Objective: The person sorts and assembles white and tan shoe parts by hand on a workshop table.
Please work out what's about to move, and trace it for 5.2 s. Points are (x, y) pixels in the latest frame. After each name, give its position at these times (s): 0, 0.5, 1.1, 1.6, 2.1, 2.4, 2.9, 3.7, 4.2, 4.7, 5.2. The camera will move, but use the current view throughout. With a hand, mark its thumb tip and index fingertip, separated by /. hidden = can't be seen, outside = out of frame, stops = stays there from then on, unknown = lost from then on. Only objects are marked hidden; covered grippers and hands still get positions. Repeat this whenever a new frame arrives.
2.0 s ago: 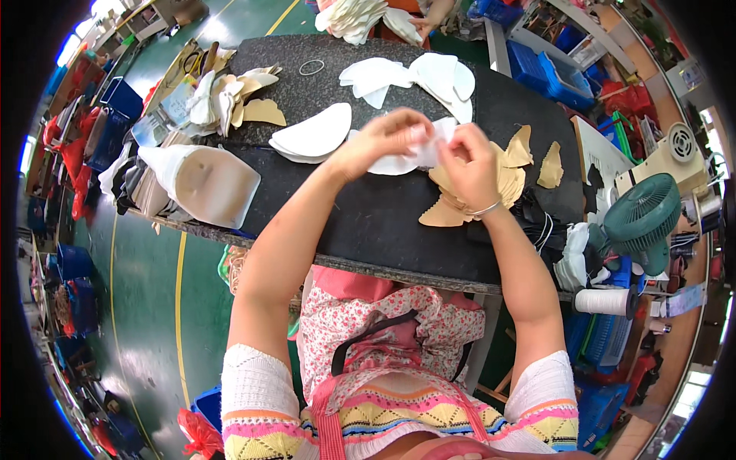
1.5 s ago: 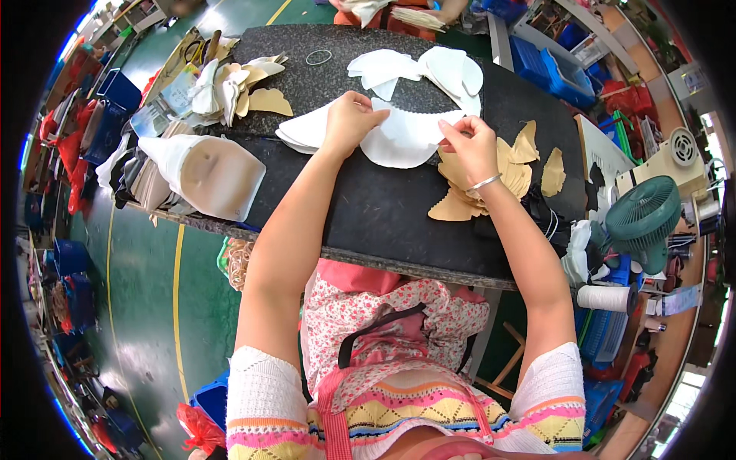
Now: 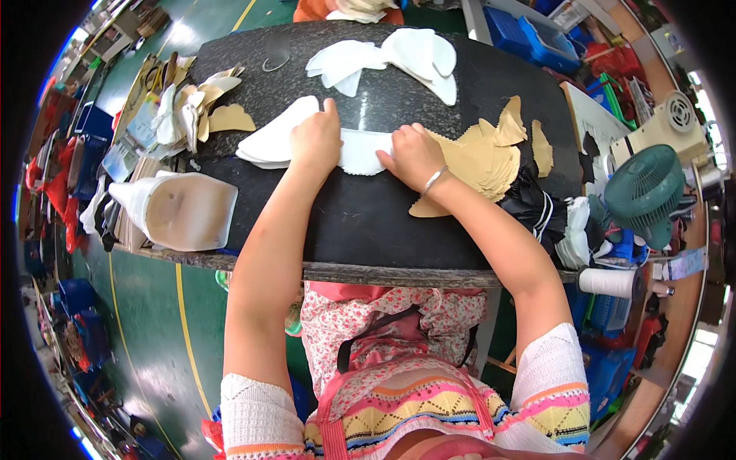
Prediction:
white serrated-edge fabric piece: hidden hidden hidden (537, 80) (505, 107) (484, 126) (448, 157) (406, 108) (413, 122) (408, 101) (412, 104)
tan backing paper piece: hidden (441, 132) (443, 149) (446, 133) (449, 112) (474, 129) (448, 144) (521, 131) (521, 106) stops
white smooth half-moon piece: (274, 132) (274, 132) (274, 132) (274, 132) (274, 132) (274, 132) (274, 132) (274, 132) (274, 132) (292, 128) (285, 115)
left hand: (336, 140)/(326, 118) (334, 140)/(327, 132) (418, 184)/(430, 154) (433, 192)/(435, 150) (437, 174)/(440, 159) (434, 188)/(434, 172) (426, 153)/(433, 150) (332, 91)/(356, 83) (390, 122)/(403, 123) (295, 133)/(280, 125) (281, 112)/(275, 113)
right hand: (380, 153)/(395, 147) (419, 141)/(428, 118) (445, 165)/(447, 163) (516, 130)/(515, 133) (443, 166)/(457, 173) (438, 183)/(451, 188) (460, 164)/(461, 166) (555, 119)/(563, 114) (408, 157)/(425, 133) (435, 109)/(450, 112) (449, 105)/(460, 104)

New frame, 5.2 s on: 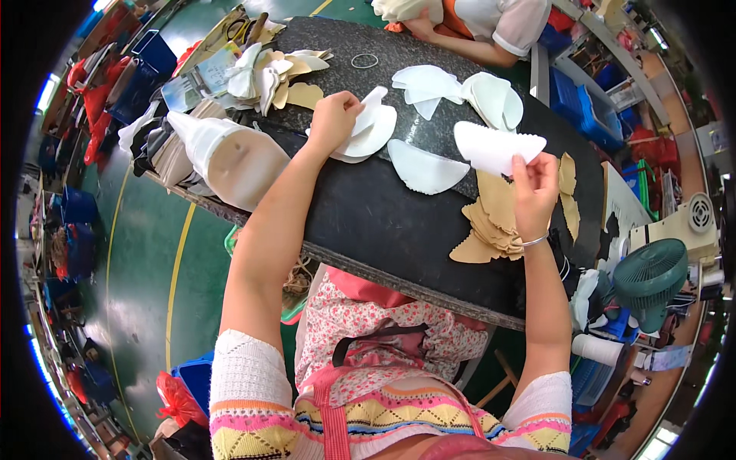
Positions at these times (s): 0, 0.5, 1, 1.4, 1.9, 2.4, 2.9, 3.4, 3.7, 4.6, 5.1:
white serrated-edge fabric piece: (495, 147) (506, 161) (509, 156) (444, 153) (430, 168) (428, 166) (453, 180) stops
white smooth half-moon piece: (367, 112) (378, 86) (443, 174) (423, 181) hidden hidden hidden hidden hidden hidden hidden
white smooth half-moon piece: hidden hidden (371, 121) (371, 121) (371, 121) (371, 121) (456, 124) (474, 139) (462, 148) (472, 147) (463, 165)
white serrated-edge fabric piece: hidden hidden hidden hidden hidden hidden hidden hidden hidden (499, 176) (515, 174)
left hand: (362, 108)/(355, 106) (371, 84)/(367, 80) (443, 158)/(434, 161) (418, 136)/(406, 139) (404, 149)/(391, 147) (405, 144)/(390, 142) (425, 127)/(405, 84) (442, 156)/(444, 139) (437, 146)/(435, 138) (426, 165)/(442, 156) (439, 206)/(450, 182)
right hand: (517, 157)/(526, 159) (529, 152)/(534, 152) (525, 152)/(528, 149) (469, 153)/(469, 156) (450, 170)/(462, 178) (450, 174)/(462, 176) (476, 178)/(485, 137) (479, 188)/(479, 168) (474, 186)/(484, 165) (499, 182)/(501, 186) (484, 182)/(489, 183)

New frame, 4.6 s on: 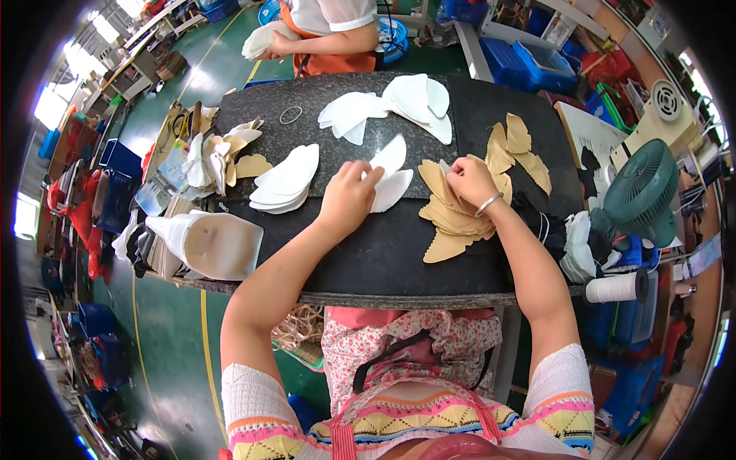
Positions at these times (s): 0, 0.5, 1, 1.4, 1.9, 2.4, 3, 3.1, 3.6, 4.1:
white smooth half-moon piece: (388, 158) (389, 177) (374, 198) stops
white serrated-edge fabric piece: (445, 168) (456, 159) (469, 148) (391, 152) (383, 154) (438, 181) (408, 186) (398, 170) (405, 178) (390, 163)
tan backing paper piece: (453, 184) (446, 184) hidden hidden hidden (442, 170) (428, 194) (431, 173) (481, 177) (537, 127)
left hand: (368, 188)/(378, 174) (396, 220)/(398, 194) (443, 213)/(435, 190) (404, 164)/(398, 148) (388, 164)/(370, 141) (431, 230)/(426, 209) (398, 187)/(409, 173) (382, 167)/(400, 157) (354, 157)/(373, 151) (342, 149)/(365, 141)
right hand: (447, 174)/(452, 176) (434, 179)/(441, 178) (469, 140)/(471, 143) (441, 164)/(440, 165) (436, 184)/(439, 196) (430, 212)/(441, 219) (438, 202)/(442, 206) (450, 176)/(446, 177) (479, 150)/(487, 161) (539, 130)/(546, 117)

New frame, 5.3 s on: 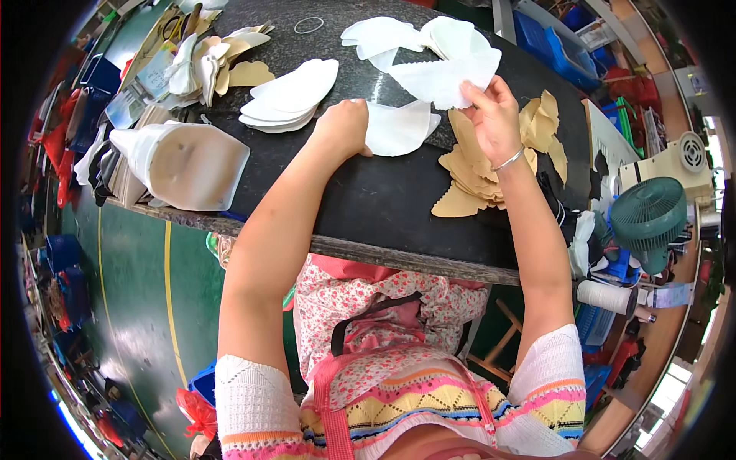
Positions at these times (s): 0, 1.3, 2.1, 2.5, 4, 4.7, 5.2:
white serrated-edge fabric piece: (445, 79) (396, 115) (393, 123) (426, 125) hidden hidden hidden
white serrated-edge fabric piece: hidden hidden hidden hidden (554, 74) (492, 139) (476, 120)
tan backing paper piece: hidden hidden hidden (473, 125) hidden hidden (521, 154)
left hand: (367, 146)/(352, 117) (366, 110)/(347, 107) (362, 119)/(342, 110) (408, 122)/(401, 106) (463, 165)/(463, 134) (477, 161)/(482, 142) (435, 76)/(467, 85)
right hand: (466, 83)/(471, 74) (412, 117)/(430, 123) (440, 117)/(457, 118) (448, 137)/(465, 117) (573, 112)/(564, 112) (482, 145)/(494, 158) (523, 114)/(516, 109)

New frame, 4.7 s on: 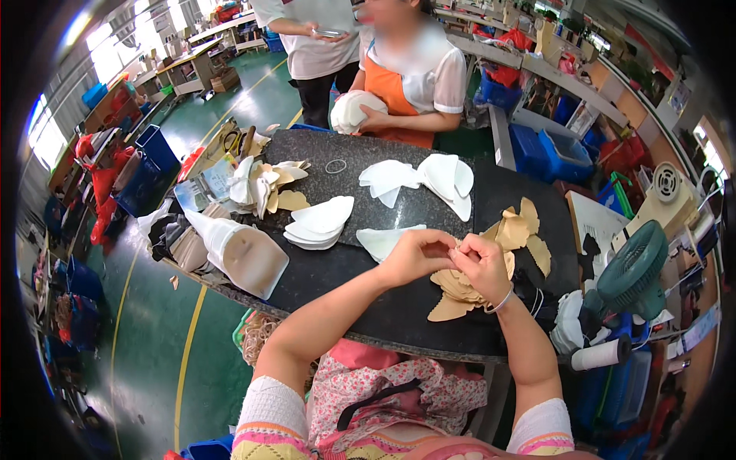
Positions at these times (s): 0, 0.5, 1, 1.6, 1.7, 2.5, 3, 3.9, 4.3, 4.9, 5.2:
white serrated-edge fabric piece: (458, 245) (444, 233) (421, 220) (459, 235) (461, 227) (468, 220) (485, 198) (382, 213) (394, 227) (428, 214) (447, 197)
tan backing paper piece: hidden (467, 250) (519, 219) (511, 221) stops
white smooth half-moon piece: (323, 215) (323, 215) (323, 215) (323, 215) (323, 215) (326, 201) (336, 202) (311, 174) (349, 204) (400, 244) (401, 242)
left hand: (449, 264)/(451, 249) (411, 205)/(434, 208) (394, 193)/(412, 194) (429, 236)/(431, 218) (401, 218)/(394, 206) (318, 207)/(313, 207) (330, 210)/(324, 213) (308, 188)/(305, 189) (362, 217)/(351, 208) (382, 266)/(391, 248) (388, 263)/(388, 247)
right hand: (450, 251)/(461, 259) (479, 220)/(473, 218) (535, 208)/(542, 194) (464, 230)/(470, 227) (472, 224)/(477, 222) (473, 221)/(477, 220) (469, 220)/(478, 211) (400, 217)/(420, 193) (415, 232)/(436, 211) (411, 249)/(429, 230) (426, 231)/(444, 210)

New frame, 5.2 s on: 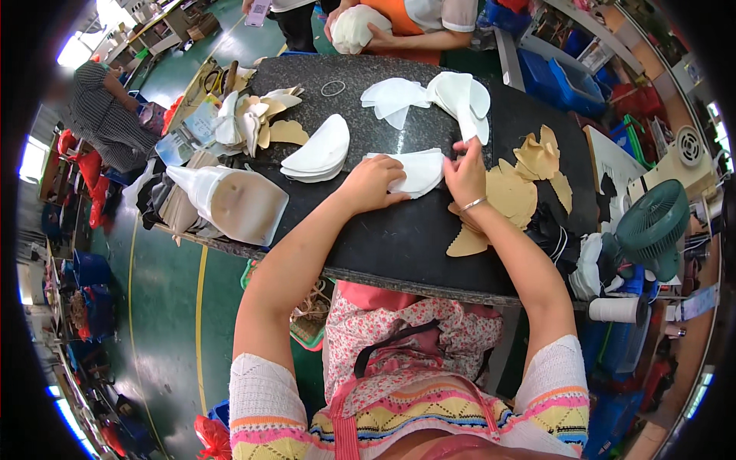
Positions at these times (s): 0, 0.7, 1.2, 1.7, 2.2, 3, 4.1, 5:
white serrated-edge fabric piece: (466, 122) (409, 170) (408, 172) hidden hidden (426, 174) hidden hidden
white smooth half-moon piece: (415, 170) (407, 191) hidden hidden hidden hidden hidden hidden
white smooth half-moon piece: hidden hidden hidden (405, 157) (434, 164) (400, 161) (384, 174) (384, 174)
white serrated piece with tan backing: hidden hidden hidden hidden hidden (465, 178) (491, 134) (473, 169)
left hand: (402, 195)/(402, 177) (383, 160)/(373, 168) (384, 168)/(372, 169) (395, 149)/(383, 139) (427, 175)/(417, 157) (379, 167)/(380, 152) (483, 171)/(482, 147) (461, 181)/(462, 173)
right hand: (443, 159)/(463, 136) (424, 168)/(433, 165) (420, 175)/(434, 171) (441, 164)/(455, 154) (443, 168)/(446, 166) (458, 193)/(472, 174) (512, 139)/(509, 144) (472, 179)/(483, 187)

